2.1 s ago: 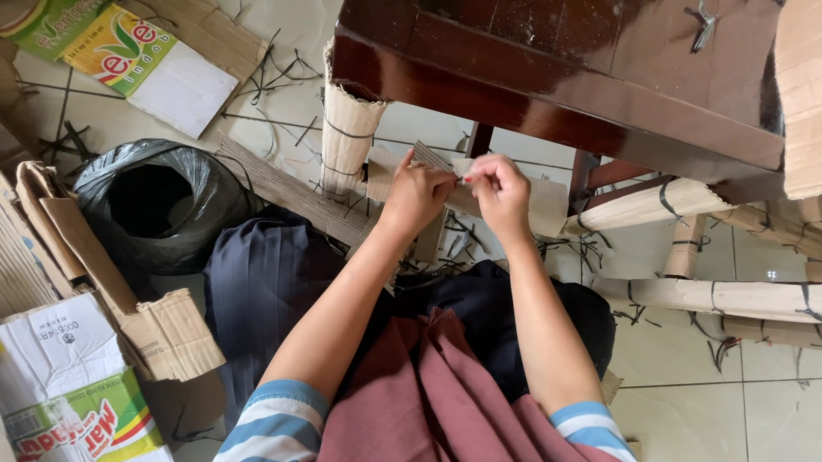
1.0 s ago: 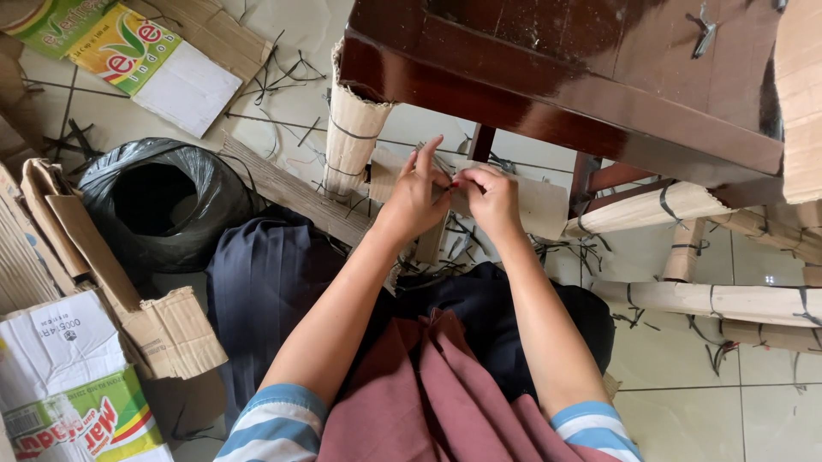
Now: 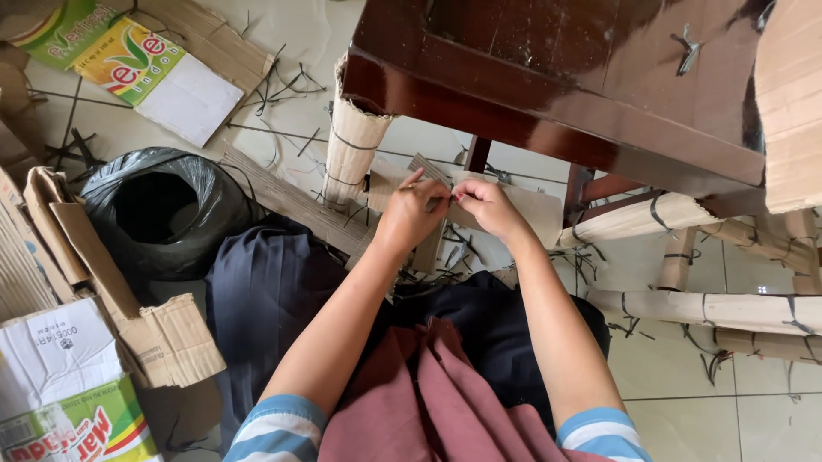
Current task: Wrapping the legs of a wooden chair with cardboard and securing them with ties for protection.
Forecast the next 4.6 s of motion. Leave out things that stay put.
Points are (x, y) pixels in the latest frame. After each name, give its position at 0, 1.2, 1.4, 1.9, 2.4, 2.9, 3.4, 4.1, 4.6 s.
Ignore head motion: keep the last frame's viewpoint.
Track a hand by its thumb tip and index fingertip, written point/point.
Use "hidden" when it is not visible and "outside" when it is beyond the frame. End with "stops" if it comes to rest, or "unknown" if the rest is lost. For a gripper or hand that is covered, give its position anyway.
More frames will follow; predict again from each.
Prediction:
black plastic string: (451, 195) (452, 188) (451, 190) (446, 198) (449, 204) (454, 212) (460, 187) stops
corrugated cardboard scrap: (428, 249) (428, 249) (428, 249) (428, 249) (428, 249) (428, 249) (428, 249) (428, 249) (429, 191)
left hand: (443, 200)/(444, 195) (449, 198)/(449, 196) (452, 206)/(448, 199) (434, 225)/(432, 228) (450, 282)/(443, 277) (420, 234)/(409, 241) (412, 292)/(407, 271) (429, 318)/(432, 303) (436, 322)/(439, 302)
right hand: (458, 199)/(451, 202) (462, 194)/(456, 203) (459, 193)/(455, 201) (461, 175)/(454, 177) (465, 210)/(461, 214) (441, 257)/(438, 260) (457, 243)/(443, 251) (449, 274)/(445, 265) (415, 227)/(406, 225)

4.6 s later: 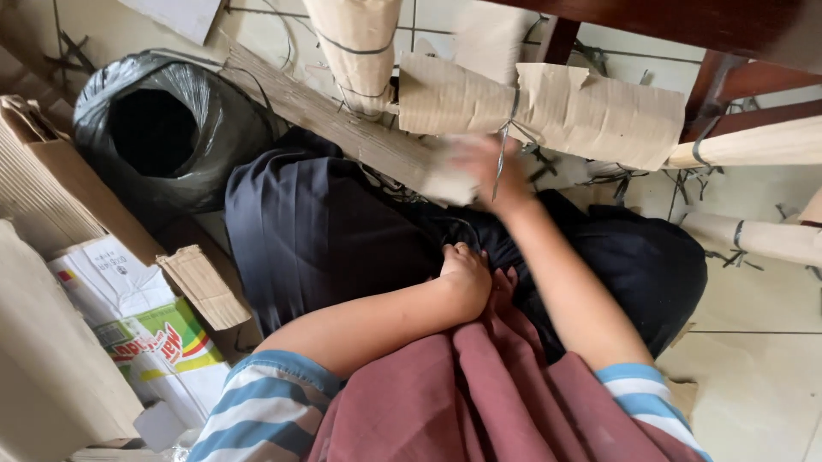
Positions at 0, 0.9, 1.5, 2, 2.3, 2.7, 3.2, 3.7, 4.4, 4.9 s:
black-handled scissors: hidden hidden (448, 193) (547, 255) (579, 265) (503, 261) (503, 225) (521, 261) (446, 213) (446, 213)
black plastic string: (511, 118) (511, 118) (511, 118) (505, 122) (499, 123) (489, 139) (488, 137) (496, 112) stops
black plastic string: hidden hidden hidden hidden hidden hidden hidden (445, 170) (450, 153) (460, 156)
corrugated cardboard scrap: (465, 135) (524, 176) stops
left hand: (477, 275)/(483, 251) (490, 286)/(478, 263) (479, 266)/(475, 265) (486, 163)/(510, 119) (512, 145)/(504, 148) (479, 135)/(487, 132) (469, 140)/(477, 142) (430, 176)/(439, 188) (425, 156)/(422, 155) (431, 167)/(444, 158)
right hand: (456, 166)/(445, 163) (399, 180)/(400, 175) (454, 207)/(467, 194) (568, 284)/(590, 265) (553, 297)/(560, 312) (515, 292)/(507, 327) (563, 248)/(489, 266) (501, 265)/(526, 279) (452, 174)/(459, 167) (477, 178)/(470, 181)

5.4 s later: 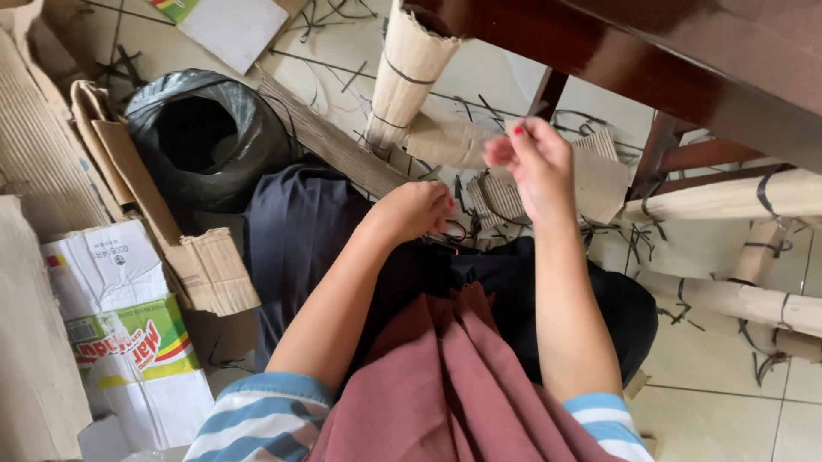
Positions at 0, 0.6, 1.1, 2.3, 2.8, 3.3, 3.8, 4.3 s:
black plastic string: (460, 193) (439, 167) (433, 169) (434, 164) (440, 167) stops
left hand: (447, 204)/(443, 215) (435, 191)/(430, 201) (424, 195)/(415, 201) (413, 187)/(400, 167) (434, 187)/(425, 174) (428, 168)/(448, 172) (436, 166)/(456, 172) (442, 169)/(453, 172)
right hand: (520, 125)/(514, 127) (430, 130)/(436, 122) (414, 133)/(449, 144) (427, 157)/(430, 121) (431, 159)/(432, 130) stops

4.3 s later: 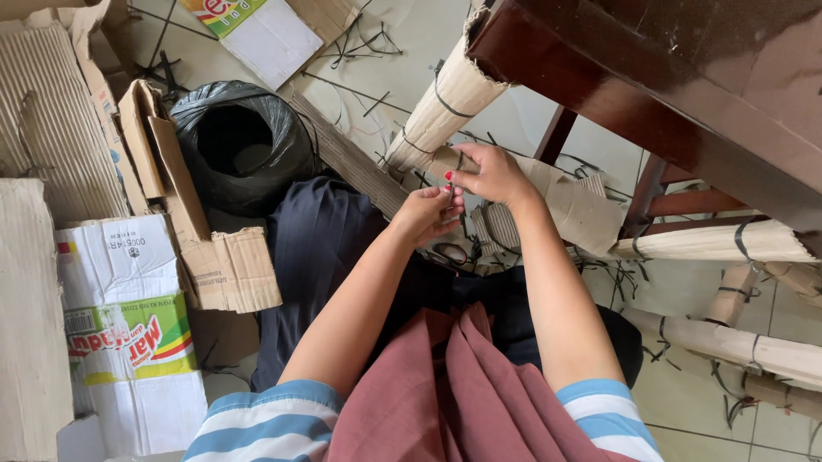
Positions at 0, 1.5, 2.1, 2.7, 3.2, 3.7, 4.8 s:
black plastic string: (452, 186) (455, 181) (467, 180) (467, 172) (469, 174) (470, 172) (479, 173)
left hand: (449, 188)/(458, 192) (449, 180)/(455, 185) (461, 176)/(465, 165) (465, 179)/(465, 161) (461, 179)/(467, 142) (461, 188)/(461, 145) (479, 183)/(476, 166)
right hand: (444, 177)/(450, 151) (462, 172)/(457, 162) (482, 182)/(470, 189) (467, 169)/(467, 171) (471, 174)/(474, 175) (476, 169)/(476, 171) (484, 176)/(470, 185)

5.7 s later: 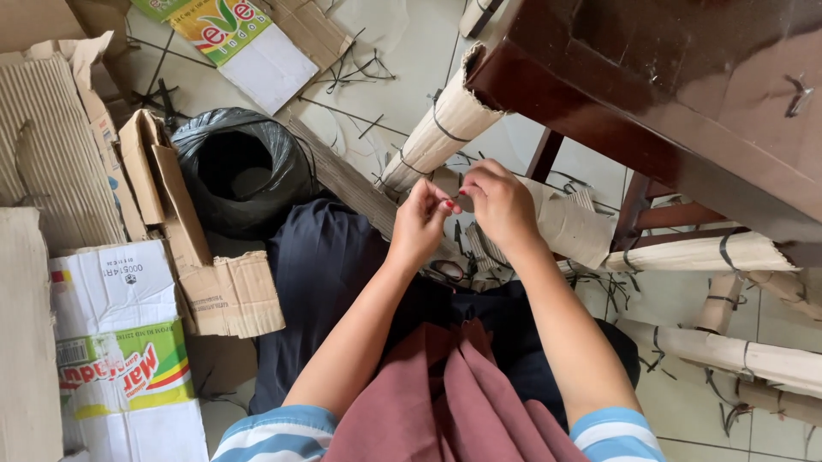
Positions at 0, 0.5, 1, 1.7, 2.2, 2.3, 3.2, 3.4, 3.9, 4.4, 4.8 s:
left hand: (450, 201)/(449, 203) (440, 220)/(451, 212) (449, 203)/(458, 207) (446, 188)/(463, 184) (444, 186)/(453, 180) (444, 187)/(452, 180) (450, 195)/(449, 190) (450, 193)/(453, 190) (445, 188)/(445, 183) (445, 189)/(445, 181) (444, 206)/(443, 180)
right hand: (464, 187)/(466, 191) (458, 160)/(464, 169) (453, 169)/(454, 170) (468, 187)/(473, 195) (458, 213)/(463, 220) (458, 202)/(465, 210) (448, 182)/(454, 184) (455, 180)/(465, 162) (462, 193)/(454, 197) (460, 193)/(449, 195) (459, 186)/(452, 192)

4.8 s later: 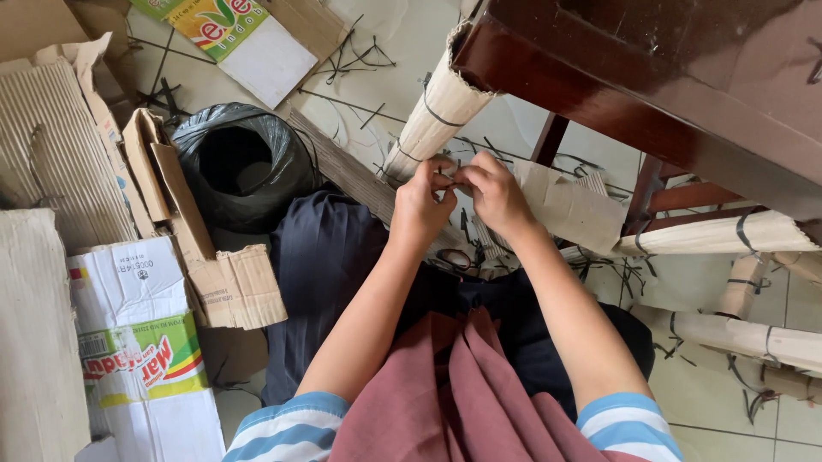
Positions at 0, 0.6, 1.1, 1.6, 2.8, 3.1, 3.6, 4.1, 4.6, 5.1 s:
black-handled scissors: (452, 259) (452, 259) (452, 259) (452, 259) (445, 248) (460, 252) (498, 239) (490, 237) (516, 272) (449, 267)
black plastic string: (452, 178) (453, 178) (454, 170) (447, 169) (459, 166) (457, 166) (461, 164) stops
left hand: (449, 193)/(446, 166) (452, 178)/(429, 178) (441, 183)/(424, 182) (437, 187)/(417, 185) (461, 180)/(462, 181) (450, 180)/(454, 180) (439, 189)/(448, 192) (444, 187)/(447, 193) (433, 222)/(437, 220) (443, 268)/(437, 258)
right hand: (464, 171)/(457, 178) (461, 180)/(457, 180) (469, 159)/(464, 157) (464, 146)/(455, 148) (450, 265)/(456, 256) (467, 269)/(476, 254) (522, 267)/(513, 277) (528, 266)/(495, 281) (516, 285)/(518, 283) (464, 275)/(465, 267)

